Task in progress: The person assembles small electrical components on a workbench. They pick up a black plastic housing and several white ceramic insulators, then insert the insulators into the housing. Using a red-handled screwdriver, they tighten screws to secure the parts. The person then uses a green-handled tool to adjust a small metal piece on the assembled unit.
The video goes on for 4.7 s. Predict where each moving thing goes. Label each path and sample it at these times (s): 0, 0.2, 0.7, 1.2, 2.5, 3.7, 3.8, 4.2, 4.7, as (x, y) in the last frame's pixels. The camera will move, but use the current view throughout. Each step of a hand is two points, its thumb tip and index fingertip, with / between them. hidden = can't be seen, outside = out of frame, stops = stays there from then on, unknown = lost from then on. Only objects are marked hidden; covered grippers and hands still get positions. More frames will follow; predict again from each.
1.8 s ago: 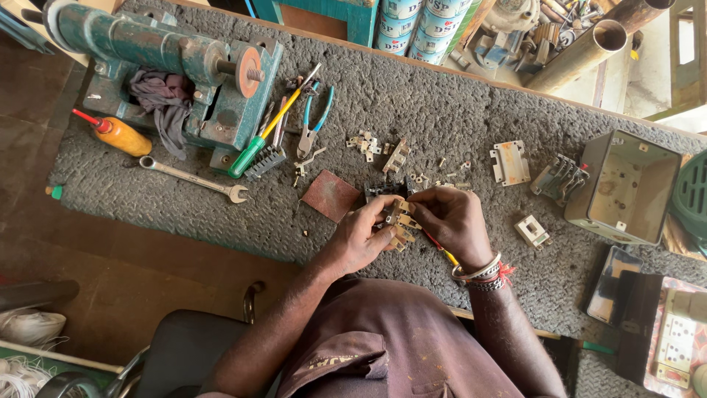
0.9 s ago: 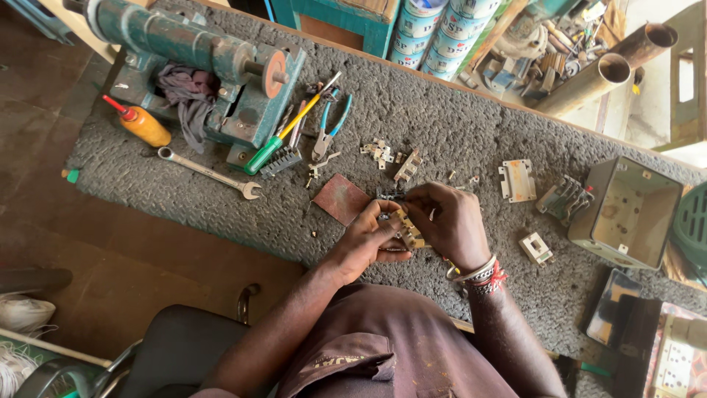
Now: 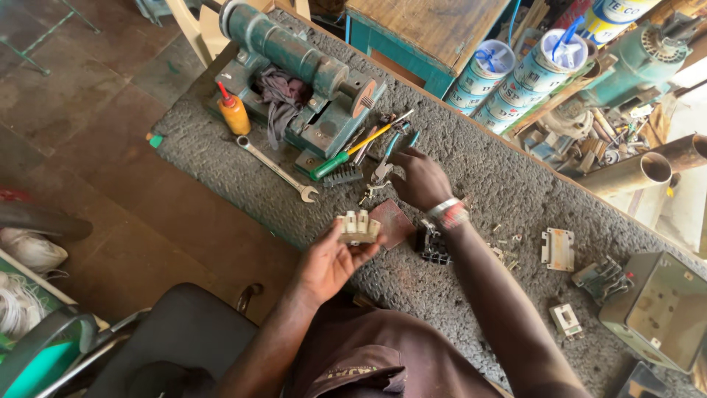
cream terminal block with brass contacts: (359, 229) (328, 223) (315, 220) (323, 222) (394, 246) (421, 259) (421, 257) (428, 256) hidden
green-handled screwdriver with yellow shaft: (360, 146) (360, 146) (360, 146) (361, 145) (462, 207) (530, 290) (510, 294) (489, 290) (491, 273)
black plastic housing: (435, 244) (435, 244) (435, 244) hidden (440, 238) (497, 184) stops
left hand: (336, 219)/(365, 221) (308, 218)/(333, 216) (301, 216)/(321, 205) (311, 220)/(320, 200) (400, 262)/(401, 241) (425, 269)/(421, 245) (428, 264)/(424, 243) (439, 253)/(434, 246) (430, 259)/(442, 241)
right hand: (389, 175)/(385, 162) (361, 163)/(355, 154) (362, 180)/(356, 165) (351, 145)/(343, 129) (435, 254)/(447, 224) (510, 294)/(497, 289) (485, 305)/(474, 299) (440, 326)/(444, 306) (447, 264)/(454, 252)

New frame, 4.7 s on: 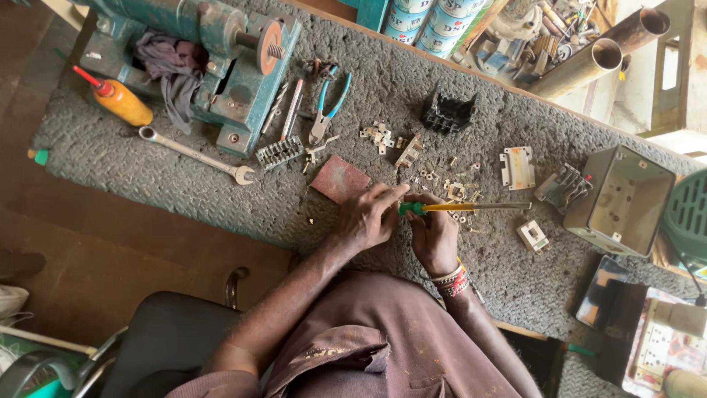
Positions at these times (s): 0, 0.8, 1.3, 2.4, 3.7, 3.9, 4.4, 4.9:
green-handled screwdriver with yellow shaft: (458, 207) (467, 204) (485, 220) (485, 215) (438, 218) (459, 212) (464, 226) (443, 230)
left hand: (394, 207)/(402, 186) (394, 200)/(399, 184) (392, 204)/(398, 181) (385, 207)/(382, 182) (378, 221)/(376, 198) (379, 221)/(378, 200) (376, 218)/(372, 216) (373, 221)/(368, 219)
right hand: (412, 209)/(417, 195) (411, 202)/(420, 187) (419, 198)/(430, 189) (415, 204)/(426, 194) (395, 213)/(396, 200) (398, 212)/(404, 200) (399, 218)/(403, 212) (390, 225)/(397, 215)

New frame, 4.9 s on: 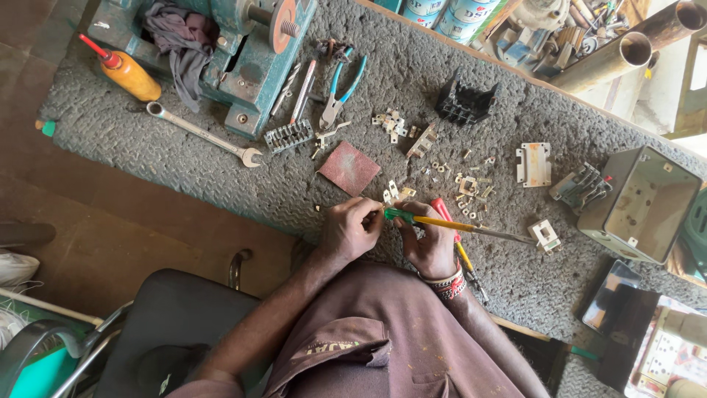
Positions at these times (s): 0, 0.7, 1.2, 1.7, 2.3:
green-handled screwdriver with yellow shaft: (453, 226) (440, 238) (438, 231) (502, 241) (454, 233)
left hand: (381, 212)/(377, 210) (378, 209)/(375, 205) (378, 210)/(375, 202) (379, 211)/(378, 195) (380, 210)/(381, 195)
right hand: (398, 217)/(406, 208) (397, 218)/(402, 208) (399, 217)/(401, 204) (426, 227)/(435, 217) (394, 216)/(404, 205)

